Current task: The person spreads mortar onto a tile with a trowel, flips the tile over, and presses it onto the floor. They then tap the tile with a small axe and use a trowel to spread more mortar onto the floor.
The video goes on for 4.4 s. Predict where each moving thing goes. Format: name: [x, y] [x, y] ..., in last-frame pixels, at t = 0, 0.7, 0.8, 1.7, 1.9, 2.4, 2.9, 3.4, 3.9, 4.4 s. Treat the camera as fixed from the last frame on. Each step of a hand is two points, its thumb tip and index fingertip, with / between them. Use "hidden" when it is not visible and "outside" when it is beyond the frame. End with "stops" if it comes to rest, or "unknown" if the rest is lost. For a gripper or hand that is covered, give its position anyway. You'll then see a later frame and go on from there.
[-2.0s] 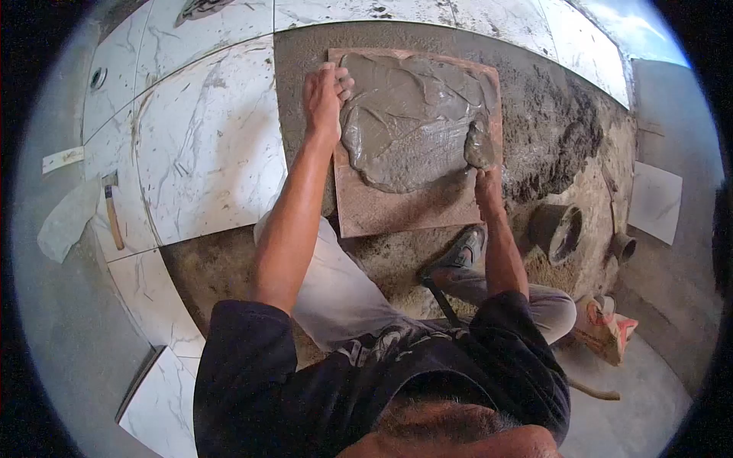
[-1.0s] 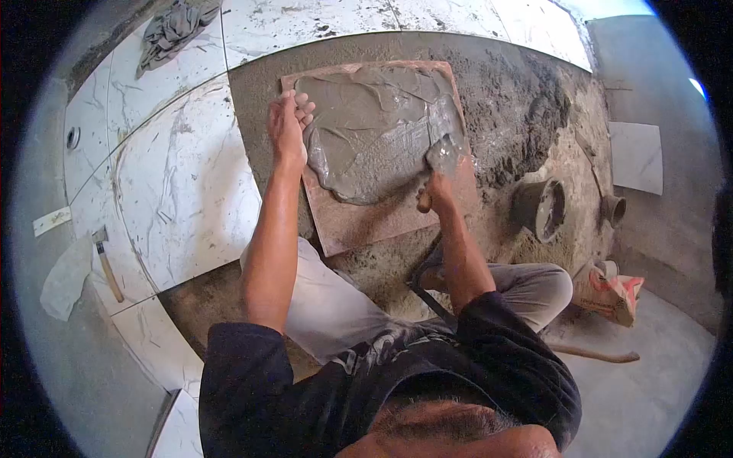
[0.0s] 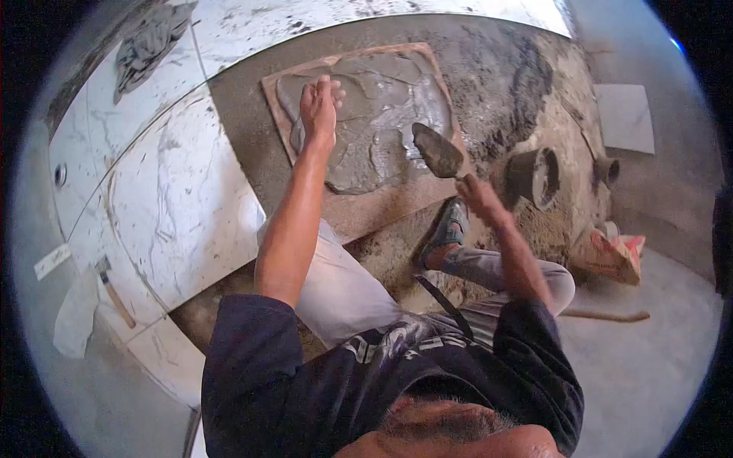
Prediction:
pointed trowel with wooden handle: [447, 160] [565, 205] [558, 195] [541, 191] [545, 190] [546, 192] [459, 159] [471, 163] [457, 195] [467, 167]
left hand: [325, 75]/[328, 78] [297, 107]/[295, 103] [285, 122]/[282, 119] [250, 218]/[238, 214] [263, 197]/[250, 191] [331, 167]/[322, 164] [325, 147]/[318, 142] stops
right hand: [461, 181]/[467, 181] [566, 214]/[565, 218] [557, 204]/[558, 206] [545, 183]/[539, 186] [542, 185]/[536, 187] [545, 199]/[538, 196] [471, 198]/[469, 193] [472, 196]/[475, 187] [463, 211]/[460, 213] [473, 182]/[471, 185]

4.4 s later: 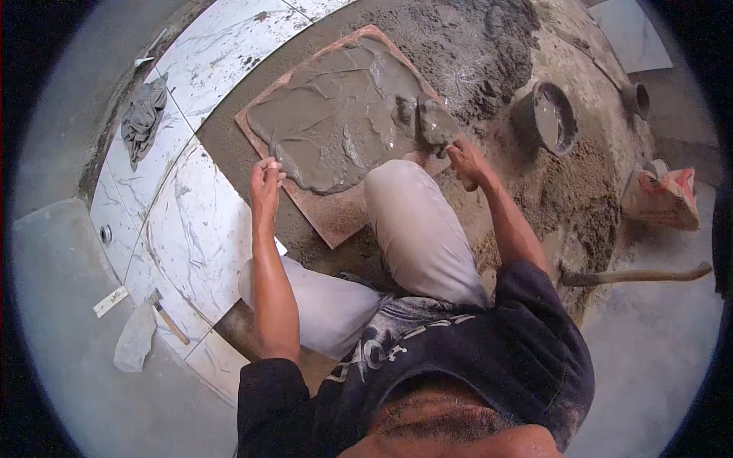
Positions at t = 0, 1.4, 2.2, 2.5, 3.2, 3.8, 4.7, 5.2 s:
pointed trowel with wooden handle: [441, 132] [443, 154] [384, 179] [349, 182] [314, 165] [354, 165] [361, 184] [399, 160]
left hand: [274, 159]/[275, 157] [279, 160]/[278, 157] [282, 153]/[280, 151] [270, 157]/[269, 155] [218, 186]/[223, 180] [215, 186]/[221, 182] [223, 184]/[229, 179] [226, 177]/[231, 171]
right hand: [451, 146]/[455, 150] [457, 171]/[461, 172] [398, 176]/[402, 169] [365, 175]/[378, 179] [344, 154]/[354, 154] [379, 170]/[384, 164] [378, 176]/[385, 171] [429, 167]/[435, 164]

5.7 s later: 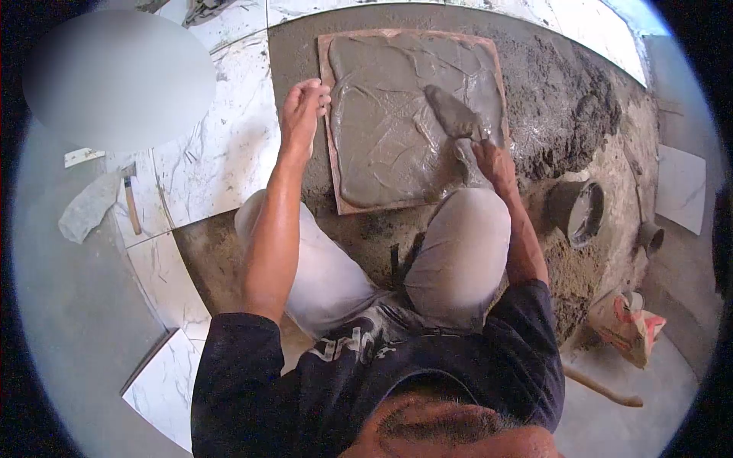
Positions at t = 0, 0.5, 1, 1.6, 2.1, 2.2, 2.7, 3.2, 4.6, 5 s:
pointed trowel with wooden handle: [460, 121] [475, 112] [459, 98] [444, 93] [464, 74] [451, 100] [453, 104] [437, 96] [578, 215] [579, 235]
left hand: [315, 82]/[319, 81] [288, 84]/[294, 81] [342, 115]/[339, 116] [356, 148]/[349, 147] [381, 173]/[371, 170] [377, 176]/[365, 174] [340, 146]/[333, 150] [308, 153]/[300, 156] [338, 204]/[344, 211] [338, 198]/[343, 204]
right hand: [476, 144]/[482, 143] [468, 142]/[478, 131] [460, 132]/[469, 128] [450, 131]/[459, 125] [465, 126]/[477, 119] [466, 144]/[474, 140] [448, 146]/[460, 143] [438, 133]/[447, 136] [572, 214]/[572, 207] [510, 189]/[507, 187]

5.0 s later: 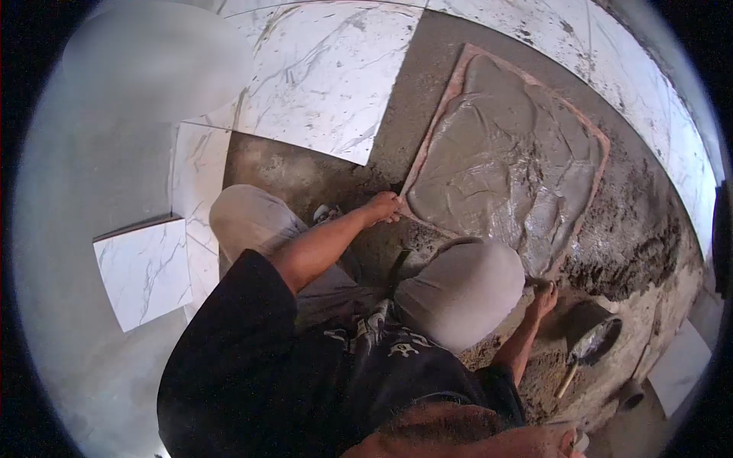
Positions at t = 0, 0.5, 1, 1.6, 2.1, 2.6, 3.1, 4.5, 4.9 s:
large marble-pattern tile with mortared back: [510, 163] [512, 161] [515, 167] [569, 111] [562, 111] [577, 52] [489, 114] [481, 120] [481, 119]
left hand: [403, 196]/[402, 204] [399, 193]/[399, 202] [395, 177]/[398, 176] [442, 5]/[446, 19] [462, 41]/[456, 32] outside [400, 49]/[391, 62] [411, 55]/[401, 61] [410, 86]/[411, 58]
right hand: [550, 281]/[548, 278] [559, 285]/[555, 280] [586, 299]/[581, 294] [655, 228]/[664, 223] [641, 184]/[645, 182] [679, 178]/[674, 171] [596, 131]/[594, 139] [575, 131]/[578, 149] [571, 136]/[578, 140]

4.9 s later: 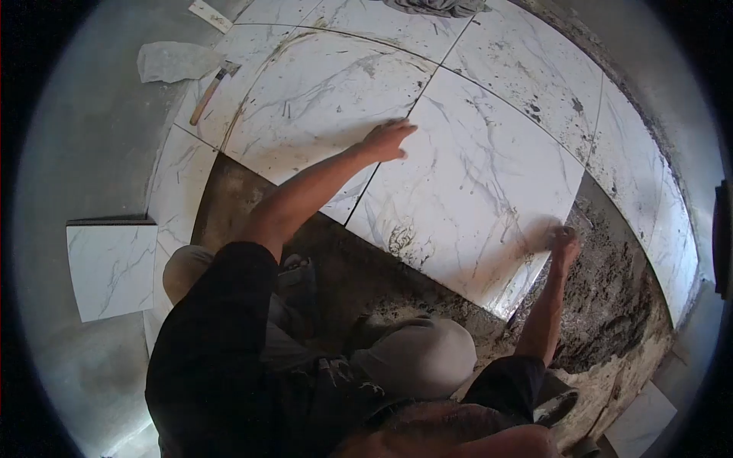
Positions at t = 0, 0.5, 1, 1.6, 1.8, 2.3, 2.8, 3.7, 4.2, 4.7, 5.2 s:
large marble-pattern tile with mortared back: [470, 189] [469, 189] [488, 210] [474, 187] stops
small axe with wooden handle: [212, 92] [212, 92] [212, 92] [212, 92] [212, 92] [212, 92] [212, 92] [218, 89] [215, 90] [219, 86] [202, 57]
left hand: [406, 150]/[414, 120] [405, 154]/[413, 121] [419, 160]/[428, 128] [427, 191]/[435, 138] [429, 192]/[434, 140] [423, 204]/[418, 155] [402, 117]/[396, 102] [213, 110]/[204, 104] [209, 112]/[202, 106] [220, 102]/[212, 104] [203, 89]/[209, 87]
right hand: [557, 222]/[563, 225] [550, 227]/[559, 222] [548, 259]/[549, 257] [419, 390]/[425, 388] [477, 380]/[484, 376] [522, 258]/[528, 243] [492, 247]/[497, 237] [425, 168]/[428, 150] [431, 169]/[431, 150] [432, 168]/[431, 151] [426, 159]/[437, 144]

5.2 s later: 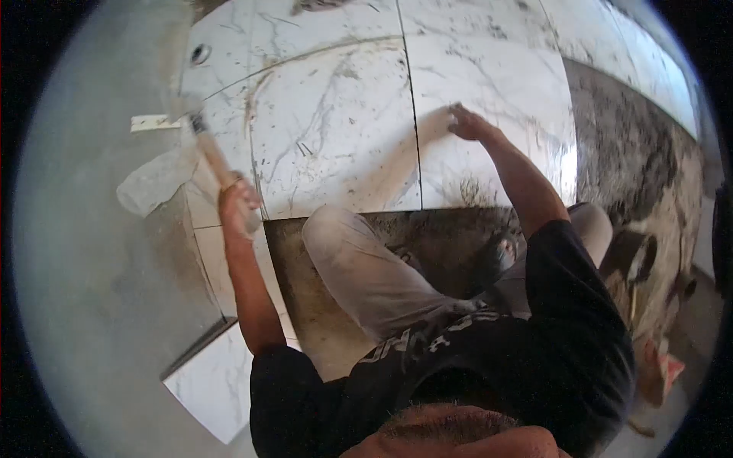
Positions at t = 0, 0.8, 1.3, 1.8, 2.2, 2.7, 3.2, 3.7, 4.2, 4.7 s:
small axe with wooden handle: [213, 155] [618, 227] [618, 93] [581, 42] [525, 15] [480, 17] [457, 23] [457, 53] [472, 117] [484, 147]
left hand: [239, 180]/[241, 174] [515, 178]/[512, 163] [435, 139]/[422, 97] [433, 139]/[421, 97] [431, 137]/[421, 98] [433, 139]/[422, 97] [434, 138]/[422, 98] [424, 135]/[420, 98] stops
right hand: [451, 121]/[449, 103] [671, 244]/[658, 192] [641, 86]/[637, 74] [604, 28]/[599, 23] outside outside outside [457, 19]/[458, 9] [484, 76]/[481, 66] [501, 120]/[495, 105]

